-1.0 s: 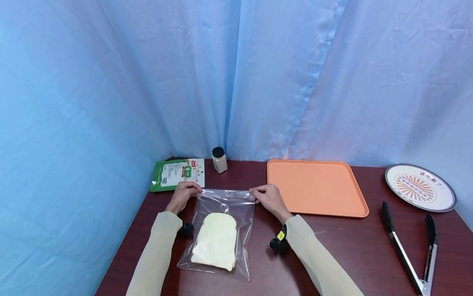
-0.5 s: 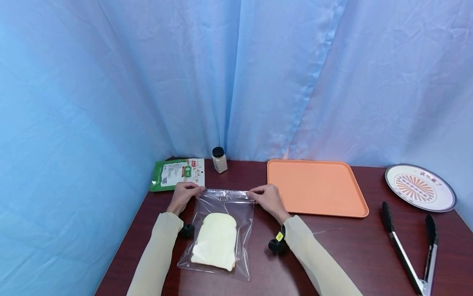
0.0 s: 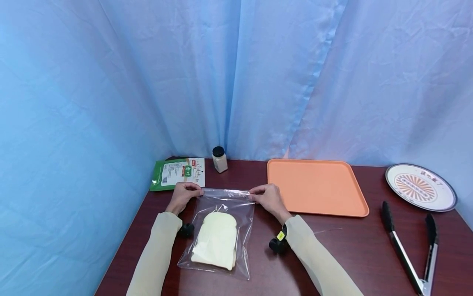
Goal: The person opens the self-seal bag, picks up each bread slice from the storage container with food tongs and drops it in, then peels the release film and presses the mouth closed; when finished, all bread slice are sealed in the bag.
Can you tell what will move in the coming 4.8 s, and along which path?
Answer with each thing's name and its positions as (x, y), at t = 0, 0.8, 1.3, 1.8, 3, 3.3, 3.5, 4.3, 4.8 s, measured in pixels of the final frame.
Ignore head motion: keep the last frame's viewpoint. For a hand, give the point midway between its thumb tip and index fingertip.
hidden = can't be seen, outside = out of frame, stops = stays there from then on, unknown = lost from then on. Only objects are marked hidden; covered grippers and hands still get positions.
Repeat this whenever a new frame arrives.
right hand: (252, 193) (256, 190) (256, 191) (250, 182) (208, 187) (213, 188) (219, 188) (234, 190) (246, 191)

